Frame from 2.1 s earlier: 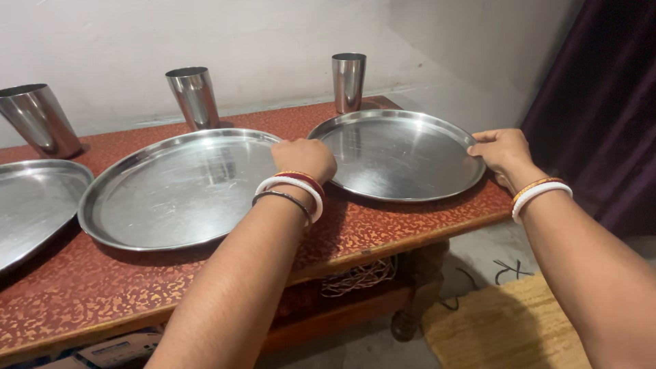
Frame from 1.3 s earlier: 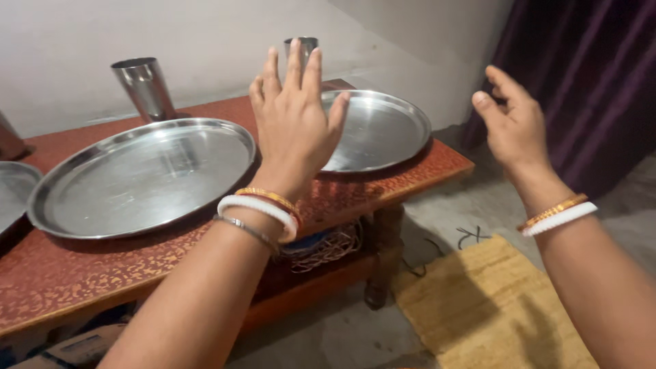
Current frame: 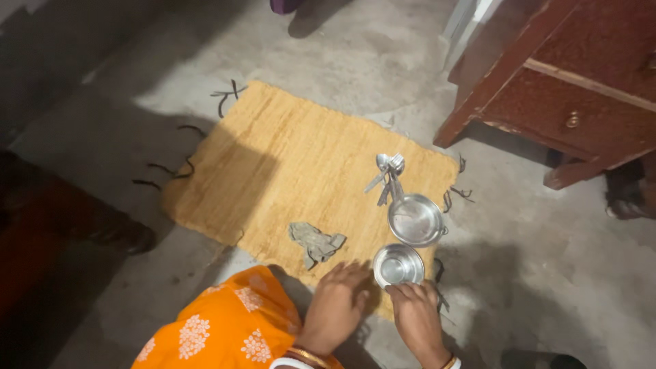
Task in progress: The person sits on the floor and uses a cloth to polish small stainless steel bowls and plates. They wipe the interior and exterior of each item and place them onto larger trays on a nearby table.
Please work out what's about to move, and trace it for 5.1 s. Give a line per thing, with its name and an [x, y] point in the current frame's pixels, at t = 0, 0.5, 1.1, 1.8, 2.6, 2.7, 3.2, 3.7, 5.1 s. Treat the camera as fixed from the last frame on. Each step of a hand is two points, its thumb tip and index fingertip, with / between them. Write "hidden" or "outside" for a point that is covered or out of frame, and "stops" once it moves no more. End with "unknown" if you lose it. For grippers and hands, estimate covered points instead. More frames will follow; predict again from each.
small steel bowl: [399, 266] [397, 270] [377, 246] [119, 339] outside outside outside outside outside
grey-green cloth: [316, 244] [316, 244] [316, 244] [289, 230] outside hidden hidden outside outside
left hand: [363, 293]/[368, 267] [354, 293]/[368, 269] [348, 247]/[355, 250] outside/[57, 358] outside outside outside outside outside
right hand: [394, 300]/[390, 288] [403, 292]/[405, 287] [408, 224]/[400, 225] [286, 230]/[280, 216] outside outside unknown

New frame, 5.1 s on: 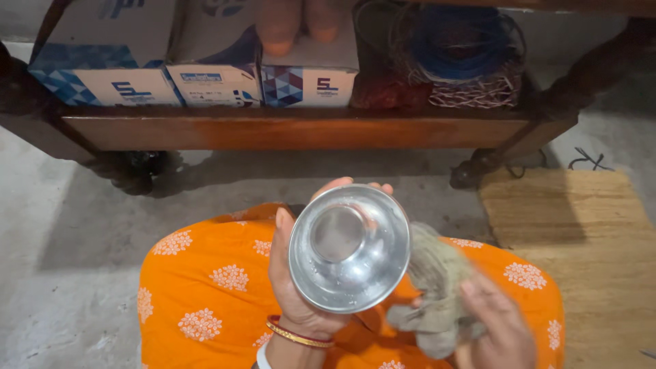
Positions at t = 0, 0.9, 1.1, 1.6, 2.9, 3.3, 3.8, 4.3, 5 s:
small steel bowl: [348, 248] [354, 252] [363, 251] [359, 243] [352, 252] [354, 251] [357, 249] [351, 254] [333, 251]
grey-green cloth: [436, 290] [395, 242] [381, 220] [359, 306] [359, 265] [406, 293] [352, 309] [391, 242] [431, 288]
left hand: [277, 213]/[348, 184] [325, 205]/[364, 201] [328, 200]/[366, 205] [331, 215]/[363, 195] [331, 218]/[357, 200] [330, 225]/[353, 199] [337, 215]/[360, 202] [323, 217]/[351, 200] [281, 218]/[318, 194]
right hand: [468, 289]/[461, 263] [400, 295]/[388, 275] [375, 273]/[352, 256] [377, 310]/[344, 284] [388, 294]/[364, 250] [427, 287]/[382, 243] [393, 324]/[345, 307] [416, 262]/[382, 230] [444, 275]/[426, 237]

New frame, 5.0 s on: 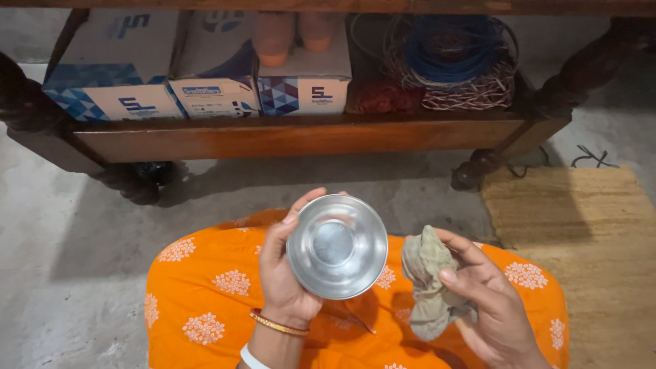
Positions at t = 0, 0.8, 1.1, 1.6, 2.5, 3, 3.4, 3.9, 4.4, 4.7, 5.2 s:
small steel bowl: [336, 246] [345, 227] [340, 232] [343, 237] [354, 257] [354, 230] [378, 236] [382, 246] [394, 250] [394, 248] [386, 242]
grey-green cloth: [433, 282] [376, 291] [397, 244] [407, 225] [450, 218] [433, 294] [407, 312] [621, 293] [562, 307] [611, 322] [611, 322]
left hand: [287, 215]/[322, 192] [327, 236]/[346, 205] [331, 232]/[365, 220] [325, 234]/[363, 217] [351, 259]/[368, 243] [329, 225]/[336, 240] [343, 231]/[343, 219] [356, 238]/[352, 222] [368, 240]/[364, 225] [364, 236]/[362, 220] [340, 223]/[345, 205]
right hand: [446, 270]/[429, 234] [381, 314]/[362, 285] [397, 281]/[378, 253] [401, 266]/[394, 244] [434, 263]/[410, 223] [433, 298]/[413, 276] [406, 305]/[390, 290] [622, 286]/[635, 270] [548, 312]/[551, 301] [587, 269]/[588, 253] [453, 267]/[444, 222]

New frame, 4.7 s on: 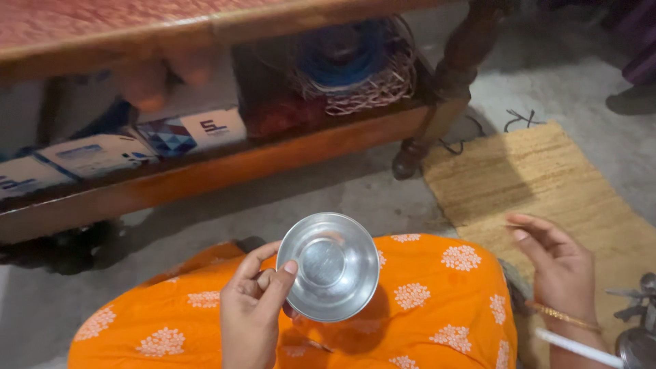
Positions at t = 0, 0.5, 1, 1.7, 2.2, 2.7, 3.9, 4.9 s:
small steel bowl: [328, 266] [312, 267] [212, 211] outside outside outside outside hidden
left hand: [290, 265]/[291, 248] [255, 264]/[265, 239] [62, 240]/[124, 183] unknown
right hand: [517, 237]/[515, 222] [374, 279]/[363, 233] [311, 211]/[293, 161] outside outside outside outside unknown

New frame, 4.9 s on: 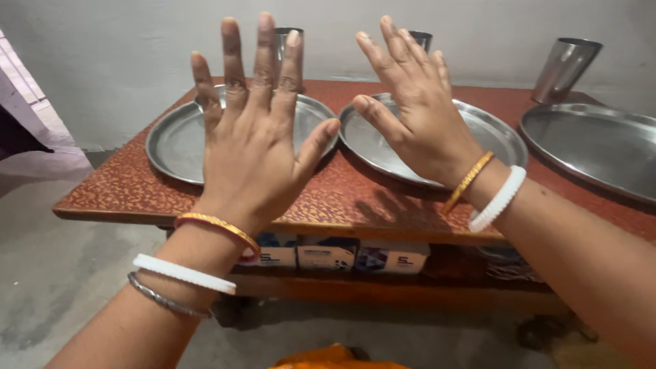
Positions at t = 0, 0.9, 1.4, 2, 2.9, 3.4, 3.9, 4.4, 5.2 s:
left hand: [337, 123]/[293, 38] outside outside outside outside outside outside outside outside
right hand: [356, 105]/[362, 41] outside outside outside outside outside outside outside outside

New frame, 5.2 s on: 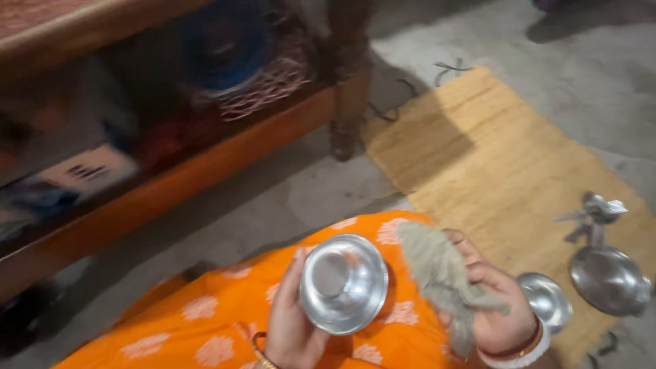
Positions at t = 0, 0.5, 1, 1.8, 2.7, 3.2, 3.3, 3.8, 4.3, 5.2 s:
small steel bowl: [343, 283] [244, 315] [218, 339] [206, 303] [201, 333] [232, 306] [220, 314] [201, 317] [190, 306] [170, 320]
grey-green cloth: [443, 279] [253, 324] [249, 360] [206, 331] [245, 304] [279, 272] [225, 284] [270, 301] [189, 319] [208, 346]
left hand: [298, 252]/[331, 247] [221, 285]/[254, 262] [207, 295]/[246, 273] [172, 330]/[229, 291] [217, 320]/[235, 324] [214, 310]/[226, 296] [209, 311]/[223, 296] [185, 321]/[205, 293] [180, 309]/[210, 289] [159, 327]/[184, 308]
right hand: [473, 274]/[448, 234] [269, 363]/[246, 316] outside/[230, 341] [226, 357]/[200, 338] [251, 306]/[246, 274] [281, 264]/[273, 240] [237, 300]/[222, 274] [268, 298]/[268, 263] [232, 359]/[190, 351] [243, 366]/[201, 353]

